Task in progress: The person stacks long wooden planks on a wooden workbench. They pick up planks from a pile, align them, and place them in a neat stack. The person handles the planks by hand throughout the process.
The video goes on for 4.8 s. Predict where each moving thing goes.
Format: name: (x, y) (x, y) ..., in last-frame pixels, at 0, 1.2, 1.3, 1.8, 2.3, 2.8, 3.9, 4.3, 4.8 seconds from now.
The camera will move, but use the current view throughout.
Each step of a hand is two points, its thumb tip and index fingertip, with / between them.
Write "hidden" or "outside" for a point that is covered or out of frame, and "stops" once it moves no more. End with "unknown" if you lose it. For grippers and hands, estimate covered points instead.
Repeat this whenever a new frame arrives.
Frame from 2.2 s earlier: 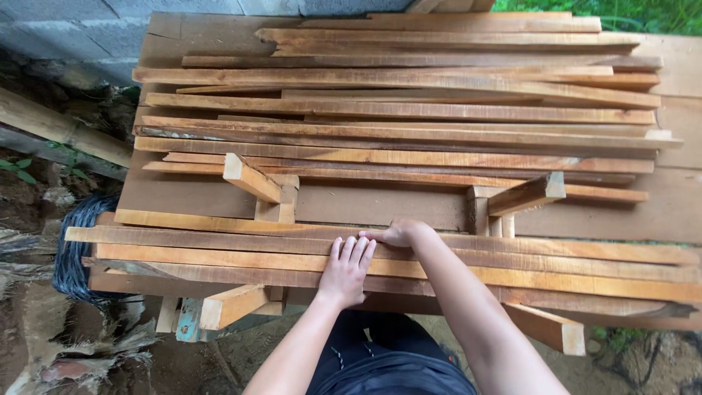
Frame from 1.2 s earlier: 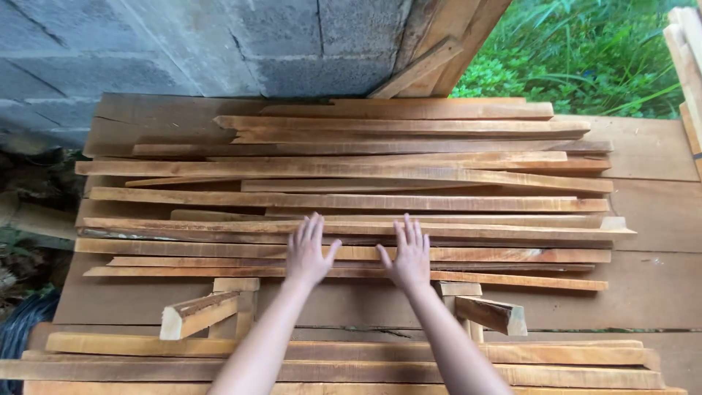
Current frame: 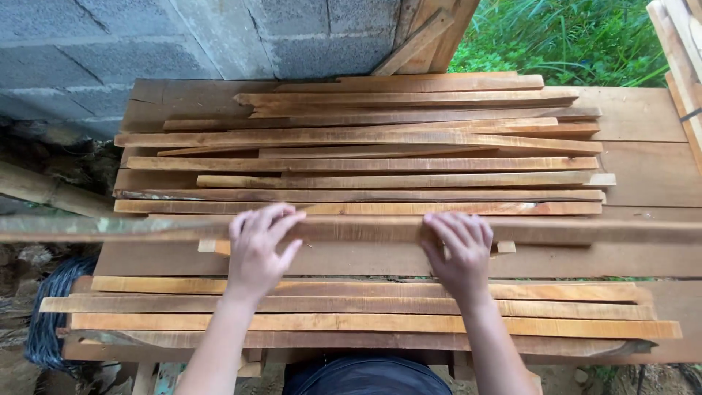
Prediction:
long wooden plank with bark edge: (356, 229) (360, 285) (360, 288) (363, 286) (362, 284) (360, 283) (356, 289) (345, 286) (353, 284)
left hand: (301, 244)/(300, 216) (350, 311)/(333, 278) (347, 313)/(334, 280) (344, 314)/(330, 290) (346, 313)/(331, 288) (347, 314)/(331, 288) (355, 366)/(348, 290) (359, 354)/(347, 288) (357, 352)/(348, 289)
right hand: (420, 239)/(428, 218) (384, 296)/(397, 279) (382, 296)/(397, 280) (382, 296)/(395, 285) (381, 296)/(389, 278) (381, 291)/(392, 278) (362, 287)/(380, 289) (348, 288)/(371, 290) (346, 286)/(367, 286)

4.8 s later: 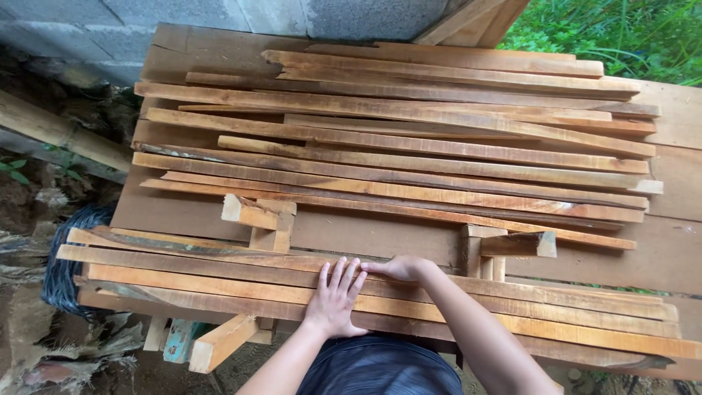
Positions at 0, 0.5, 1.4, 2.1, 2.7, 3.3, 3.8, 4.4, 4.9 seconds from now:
long wooden plank with bark edge: (367, 267) (375, 267) (373, 271) (373, 241) (370, 233) (370, 233) (370, 233) (340, 248) (322, 243)
brown wooden plank: (367, 285) (367, 285) (364, 286) (367, 255) (365, 246) (365, 246) (365, 246) (335, 262) (325, 259)
light orange wooden plank: (389, 307) (389, 307) (384, 305) (383, 274) (384, 264) (384, 264) (384, 264) (309, 272) (302, 268)
dark reddish plank with bark tips: (381, 324) (381, 324) (377, 321) (374, 290) (373, 282) (373, 282) (373, 282) (297, 286) (290, 282)
yellowish wooden plank: (175, 239) (175, 239) (179, 240) (182, 214) (183, 214) (183, 214) (183, 214) (165, 210) (160, 209)
left hand: (366, 335)/(362, 271) (373, 332)/(368, 265) (299, 289)/(297, 303) (304, 265)/(304, 267) (348, 303)/(344, 252) (358, 294)/(344, 247) (167, 266)/(136, 255) (193, 263)/(218, 260) (187, 261)/(217, 250)
right hand: (362, 269)/(381, 269) (426, 288)/(419, 290) (456, 312)/(443, 315) (458, 285)/(444, 285) (386, 304)/(403, 251) (366, 287)/(397, 244) (240, 273)/(244, 236) (194, 239)/(224, 224) (188, 235)/(227, 227)

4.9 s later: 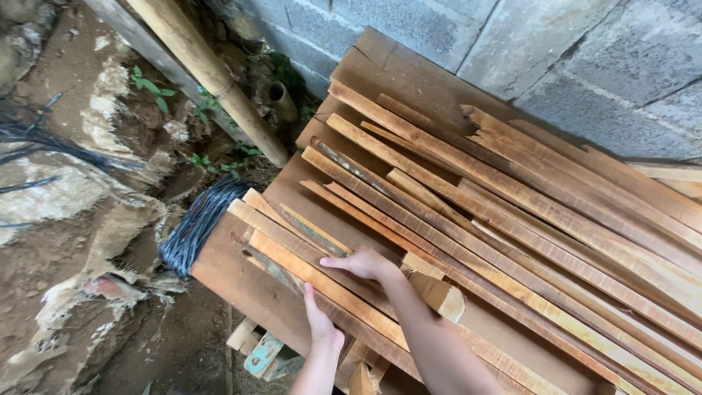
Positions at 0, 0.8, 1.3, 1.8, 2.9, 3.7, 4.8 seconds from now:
long wooden plank with bark edge: (422, 320) (483, 362) (465, 346) (498, 369) (526, 392) stops
brown wooden plank: (400, 324) (430, 329) stops
light orange wooden plank: (367, 315) (443, 363) stops
dark reddish plank with bark tips: (356, 329) (426, 376) (426, 376) (426, 376) (426, 376) (426, 376) outside
yellowish wooden plank: (316, 230) outside stops
left hand: (305, 285)/(325, 279) (333, 365)/(317, 337) outside outside/(531, 394) outside outside outside
right hand: (323, 265)/(344, 260) (429, 391)/(437, 351) outside outside outside outside outside

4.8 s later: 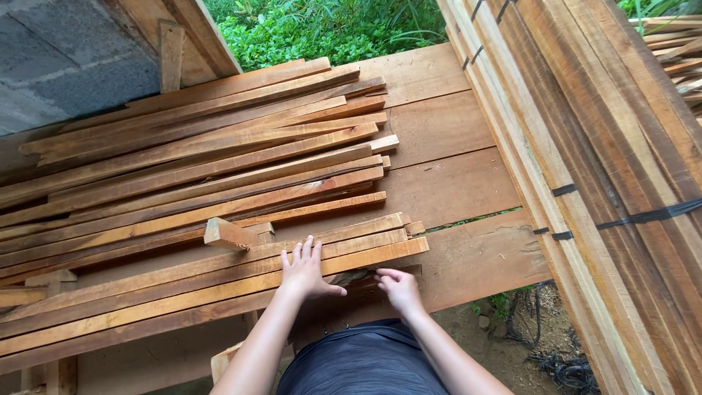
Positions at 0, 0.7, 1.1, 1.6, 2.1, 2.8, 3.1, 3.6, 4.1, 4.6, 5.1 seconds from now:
brown wooden plank: (203, 281) (203, 281) (203, 281) (203, 281) (206, 282) (213, 273) (213, 273) (211, 272) (194, 278) (190, 286) (190, 286)
left hand: (344, 298)/(315, 241) (344, 281)/(313, 237) (343, 271)/(315, 231) (342, 262)/(314, 230) (336, 243)/(313, 231) (339, 243)/(317, 225) (342, 241)/(320, 229) (336, 234)/(321, 235) stops
right hand: (383, 276)/(377, 270) (422, 252)/(417, 240) (410, 254)/(403, 247) (414, 245)/(409, 228) (398, 253)/(400, 236) (401, 240)/(400, 239) (408, 243)/(403, 232) (394, 261)/(398, 239) (365, 265)/(368, 246) (414, 230)/(413, 228) (395, 246)/(405, 229)

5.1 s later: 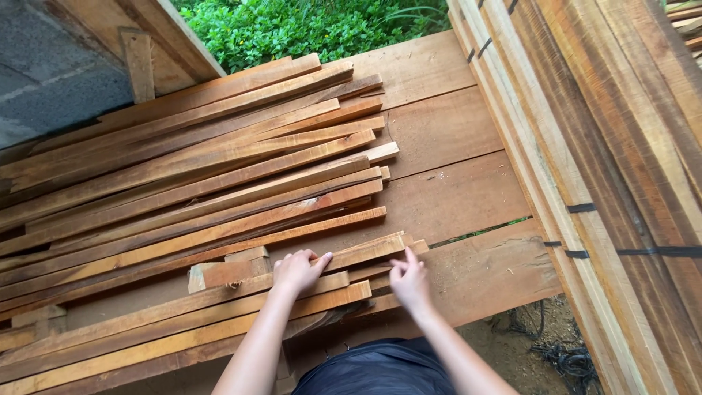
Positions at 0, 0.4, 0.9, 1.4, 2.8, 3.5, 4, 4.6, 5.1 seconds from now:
long wooden plank with bark edge: (203, 300) (204, 298) (195, 300) (188, 308) (197, 301) (204, 300) stops
yellowish wooden plank: (417, 248) (417, 248) (417, 248) (405, 254) (386, 261) stops
left hand: (332, 256)/(315, 259) (327, 251)/(317, 260) (325, 248)/(314, 257) (344, 251)/(335, 253) (377, 249)/(368, 257) (378, 263)/(367, 242) (375, 259)/(363, 238) stops
right hand: (395, 269)/(406, 249) (405, 260)/(404, 234) (354, 279)/(362, 248) (418, 222)/(411, 236) (404, 216)/(382, 234) (386, 281)/(387, 284) (429, 229)/(409, 242) (404, 226)/(403, 240) (402, 228)/(403, 238)

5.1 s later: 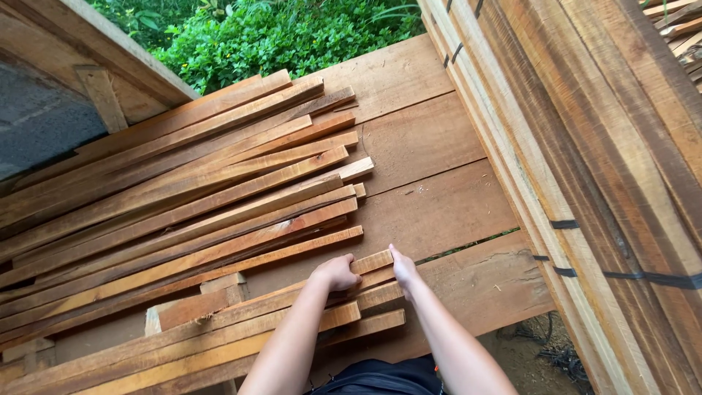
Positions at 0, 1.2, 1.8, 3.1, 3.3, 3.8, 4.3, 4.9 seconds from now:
long wooden plank with bark edge: (186, 331) (180, 346) (180, 346) (180, 346) (180, 346) (176, 347) (184, 342) (194, 340)
left hand: (359, 281)/(353, 260) (357, 327)/(347, 265) (369, 326)/(348, 266) (372, 315)/(345, 265) (371, 311)/(344, 264) (330, 273)/(320, 274) (329, 266)/(322, 278) (330, 269)/(321, 280)
right hand: (391, 245)/(395, 254) (388, 311)/(388, 306) (419, 255)/(394, 269) (396, 303)/(392, 297) (404, 292)/(398, 284) (363, 284)/(362, 254) (367, 282)/(363, 262) (395, 244)/(385, 243)

